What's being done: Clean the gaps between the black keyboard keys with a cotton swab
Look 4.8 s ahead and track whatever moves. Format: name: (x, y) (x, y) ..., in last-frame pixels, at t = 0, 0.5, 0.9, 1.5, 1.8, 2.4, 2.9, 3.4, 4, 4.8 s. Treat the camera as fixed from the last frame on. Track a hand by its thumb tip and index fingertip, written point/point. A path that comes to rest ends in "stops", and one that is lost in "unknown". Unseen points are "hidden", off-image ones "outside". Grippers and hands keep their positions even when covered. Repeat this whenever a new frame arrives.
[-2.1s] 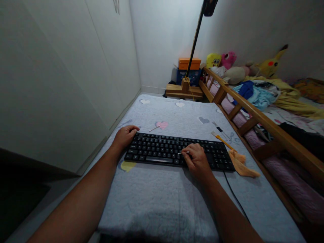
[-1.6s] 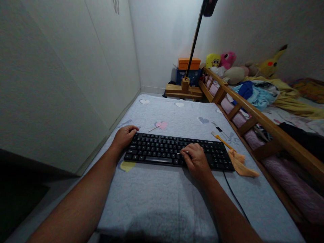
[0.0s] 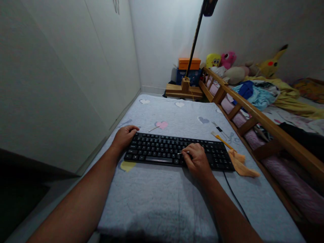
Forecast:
cotton swab: (184, 153) (186, 153) (188, 152) (186, 154) (185, 156) (186, 153) (189, 152) (189, 155) (187, 156) (190, 156)
right hand: (183, 152)/(181, 156) (186, 152)/(184, 156) (187, 151)/(186, 155) (186, 153)/(184, 157) (185, 154)/(185, 160) (186, 152)/(184, 156) (189, 151)/(188, 155) (190, 152)/(189, 158) (186, 154)/(186, 159) (189, 154)/(189, 159)

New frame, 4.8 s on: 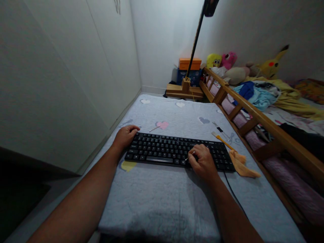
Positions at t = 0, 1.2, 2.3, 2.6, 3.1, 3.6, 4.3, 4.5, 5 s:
cotton swab: (190, 156) (186, 153) (183, 153) (182, 154) (181, 156) (186, 156) (183, 153) (179, 154) (180, 153)
right hand: (190, 154)/(190, 159) (186, 152)/(184, 156) (183, 152)/(181, 155) (182, 153)/(179, 156) (181, 156)/(180, 160) (187, 155)/(186, 159) (182, 152)/(181, 157) (179, 152)/(178, 157) (180, 150)/(179, 155)

